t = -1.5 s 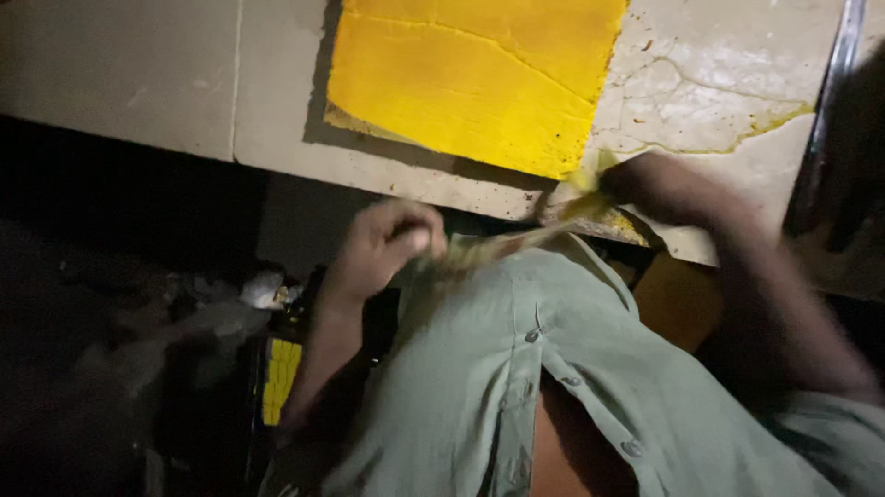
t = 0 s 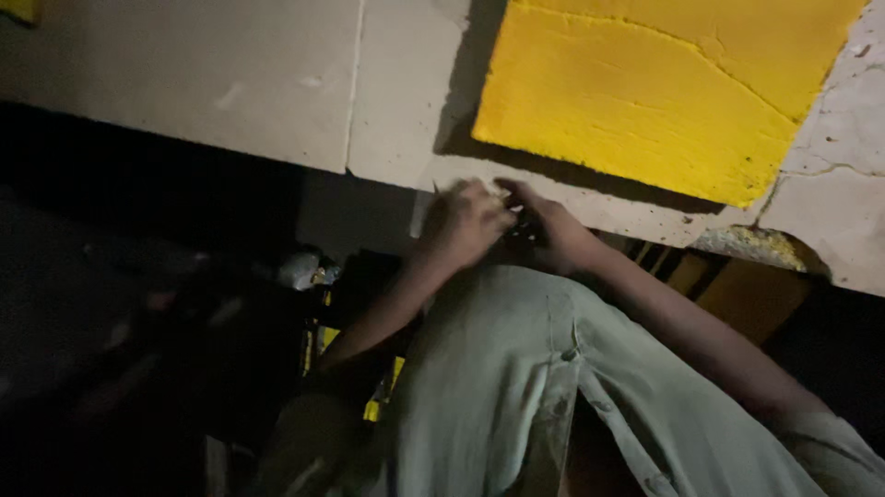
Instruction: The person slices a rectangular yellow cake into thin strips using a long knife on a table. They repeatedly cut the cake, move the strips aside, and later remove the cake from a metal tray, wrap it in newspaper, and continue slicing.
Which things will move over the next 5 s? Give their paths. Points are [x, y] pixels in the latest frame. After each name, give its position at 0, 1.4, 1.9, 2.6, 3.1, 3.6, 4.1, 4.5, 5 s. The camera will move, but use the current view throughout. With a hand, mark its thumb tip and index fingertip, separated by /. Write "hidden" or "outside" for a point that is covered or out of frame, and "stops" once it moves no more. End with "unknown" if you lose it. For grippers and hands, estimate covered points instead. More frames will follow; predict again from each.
rectangular yellow sheet cake: [657, 69] [657, 69] [657, 69] [657, 69] [682, 49] outside outside outside outside
left hand: [498, 211]/[487, 209] [436, 111]/[432, 136] outside [375, 135]/[426, 123] [590, 99]/[647, 74] [425, 1]/outside [868, 282]/outside [525, 167]/[533, 116] outside
right hand: [518, 241]/[500, 189] [823, 70]/[804, 82] outside [814, 158]/[802, 162] outside/[864, 85] [735, 228]/[737, 227] [644, 264]/[640, 227] [751, 147]/[797, 95] outside

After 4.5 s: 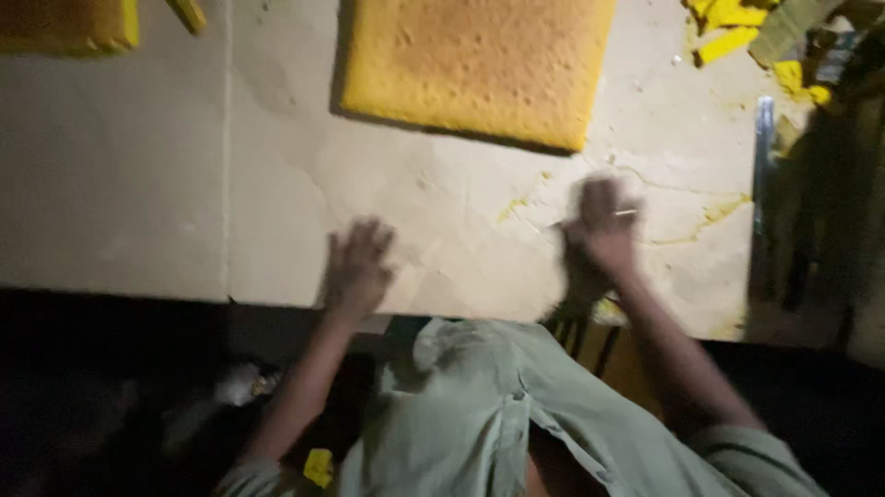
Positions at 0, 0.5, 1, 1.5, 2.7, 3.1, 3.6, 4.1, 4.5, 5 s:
rectangular yellow sheet cake: [477, 58] [487, 64] [463, 170] [455, 179] stops
long steel knife: [762, 191] [762, 191] [762, 191] [759, 184] [461, 134] [463, 135] [463, 137] [458, 173] [454, 298] [409, 142]
left hand: [392, 265]/[389, 224] [414, 3]/outside [406, 106]/[394, 65] [368, 262]/[337, 227] [352, 254]/[335, 183] [382, 267]/[383, 195] [422, 255]/[430, 202] [408, 230]/[433, 189] [429, 256]/[435, 194] [354, 247]/[357, 197]
right hand: [571, 226]/[590, 185] [573, 22]/outside [521, 121]/[542, 94] [736, 254]/[763, 227] [452, 190]/[468, 181] [450, 201]/[474, 178] [455, 185]/[469, 183] [451, 218]/[472, 204] [456, 337]/[470, 306] [413, 218]/[430, 193]

